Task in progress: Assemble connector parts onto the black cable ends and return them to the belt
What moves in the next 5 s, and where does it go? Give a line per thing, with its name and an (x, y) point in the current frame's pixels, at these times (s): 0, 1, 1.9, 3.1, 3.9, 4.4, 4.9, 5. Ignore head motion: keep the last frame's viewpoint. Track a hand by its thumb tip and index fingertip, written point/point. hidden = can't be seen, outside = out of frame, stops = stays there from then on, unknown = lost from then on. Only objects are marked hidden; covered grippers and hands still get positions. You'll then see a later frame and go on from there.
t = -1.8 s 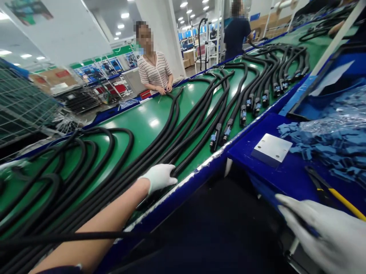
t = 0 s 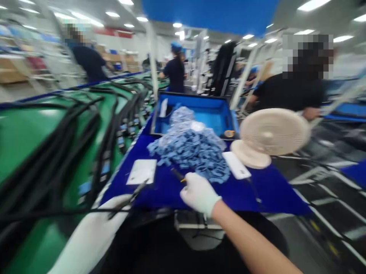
black corrugated hose with connector: hidden (115, 219) (145, 198) (154, 203) (81, 153) (101, 149) (112, 147) (114, 146)
yellow-handled pliers: (180, 177) (144, 198) hidden (180, 190) stops
small blue plastic clip: hidden hidden hidden hidden hidden (151, 168) (139, 169) (135, 168)
right hand: (185, 191)/(186, 189) (160, 204)/(151, 210) (171, 202)/(162, 202) (165, 214)/(161, 180) (167, 165)/(167, 164) (153, 172)/(149, 170) (140, 173)/(142, 175) (136, 173)/(140, 175)

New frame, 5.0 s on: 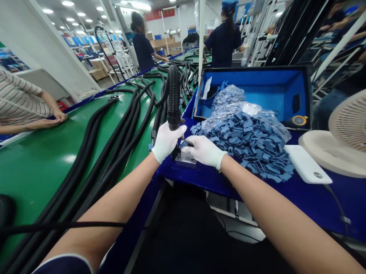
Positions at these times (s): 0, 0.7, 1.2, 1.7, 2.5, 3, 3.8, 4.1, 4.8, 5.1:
black corrugated hose with connector: (174, 118) (88, 164) (119, 196) (119, 196) (119, 196) (119, 196) (119, 196) (119, 196) hidden hidden
black corrugated hose with connector: hidden hidden (71, 229) (17, 203) (170, 196) (171, 197) (175, 193) (176, 193) (181, 185) (184, 187)
yellow-handled pliers: (227, 173) (227, 173) (227, 173) (227, 173) (227, 173) (219, 167) (202, 174) (203, 175) (206, 173) (211, 177)
small blue plastic clip: (184, 144) (109, 192) (94, 254) (94, 254) hidden hidden hidden hidden hidden hidden
left hand: (186, 126)/(185, 123) (119, 158)/(124, 161) (85, 231)/(82, 215) (29, 199)/(43, 198) (162, 189)/(171, 180) (178, 178)/(183, 176) (181, 165)/(184, 160) (183, 166)/(186, 162) (194, 160)/(197, 151) (198, 160)/(201, 149)
right hand: (184, 148)/(187, 151) (179, 155)/(180, 155) (180, 156)/(181, 156) (178, 162)/(176, 161) (195, 205)/(181, 196) (214, 180)/(215, 172) (211, 185)/(193, 176) (212, 184)/(194, 177) (205, 177)/(205, 177) (214, 178)/(204, 169)

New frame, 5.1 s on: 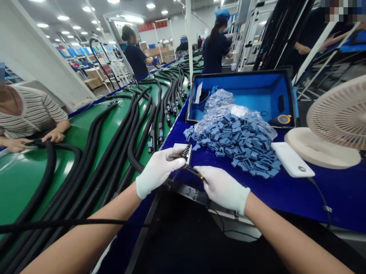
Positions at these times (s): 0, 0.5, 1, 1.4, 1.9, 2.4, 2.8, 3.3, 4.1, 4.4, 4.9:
black corrugated hose with connector: (174, 186) (179, 174) (192, 171) (192, 170) (193, 174) (200, 164) (200, 168) (199, 166) (143, 125) (157, 122) (160, 122)
yellow-handled pliers: (197, 174) (249, 167) stops
left hand: (187, 160)/(190, 150) (188, 156)/(185, 146) (193, 171)/(196, 170) (192, 170)/(195, 170) (190, 175)/(192, 176) (207, 169)/(215, 162) (208, 172)/(216, 168) (205, 173)/(206, 147) (167, 130)/(165, 129) (173, 126)/(171, 122) unknown
right hand: (205, 177)/(195, 170) (205, 197)/(202, 169) (205, 179)/(206, 155) (210, 178)/(209, 164) (212, 181)/(212, 167) (213, 178)/(212, 157) (211, 181)/(210, 154) (211, 179)/(210, 155) (225, 153)/(221, 154) (220, 153)/(222, 153) (194, 155)/(191, 152)

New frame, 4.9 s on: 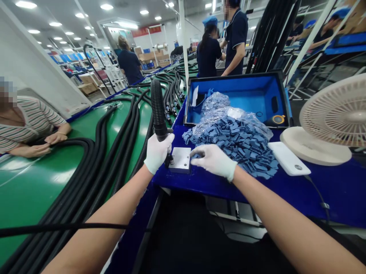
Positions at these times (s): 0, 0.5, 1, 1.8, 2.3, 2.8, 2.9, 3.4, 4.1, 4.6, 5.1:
black corrugated hose with connector: (159, 128) (162, 128) (151, 129) (126, 195) hidden hidden hidden hidden hidden hidden hidden
black corrugated hose with connector: hidden hidden hidden (77, 246) (105, 205) (161, 194) (164, 196) (168, 185) (173, 183) (178, 185) (180, 182)
yellow-handled pliers: (250, 170) (250, 170) (250, 170) (250, 170) (250, 170) (250, 170) (217, 161) (214, 163) (189, 170) (194, 179) (196, 173)
small blue plastic clip: (193, 156) (172, 149) (163, 152) (122, 219) hidden hidden hidden hidden hidden hidden hidden
right hand: (194, 159)/(191, 157) (172, 155)/(177, 157) (168, 156)/(175, 158) (174, 161)/(175, 161) (127, 254)/(126, 215) (196, 190)/(200, 185) (208, 177)/(214, 175) (222, 175)/(224, 175) (195, 183)/(180, 176) (196, 183)/(194, 181) (195, 176)/(196, 178)

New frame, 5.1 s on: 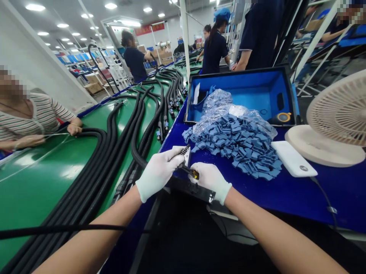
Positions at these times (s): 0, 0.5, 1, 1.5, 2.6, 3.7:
black corrugated hose with connector: (174, 183) (180, 173) (190, 175) (191, 172) (138, 132) (161, 128)
yellow-handled pliers: (192, 173) (234, 172) (234, 172) (234, 172) (234, 172) hidden
left hand: (184, 156)/(189, 149) (184, 157)/(184, 142) (194, 175)/(201, 175) (196, 180)/(197, 150) (160, 139)/(159, 135) (173, 136)/(172, 130)
right hand: (192, 176)/(193, 178) (200, 189)/(199, 167) (200, 187)/(196, 157) (201, 190)/(195, 162) (211, 153)/(216, 154) (168, 155)/(175, 157)

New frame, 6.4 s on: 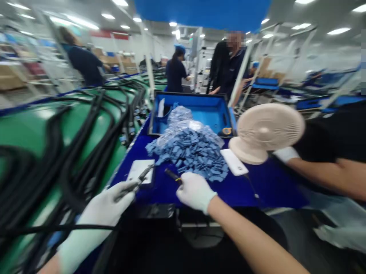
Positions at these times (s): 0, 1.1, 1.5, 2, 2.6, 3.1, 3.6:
black corrugated hose with connector: hidden (121, 209) (127, 202) (135, 198) (146, 197) (132, 204) (51, 207)
yellow-handled pliers: (174, 177) (153, 194) (152, 188) (178, 183) stops
right hand: (181, 190)/(183, 189) (156, 203)/(150, 191) (159, 198)/(156, 197) (163, 201)/(163, 177) (155, 212)/(155, 191) (151, 211)/(157, 194) (176, 182)/(174, 185)

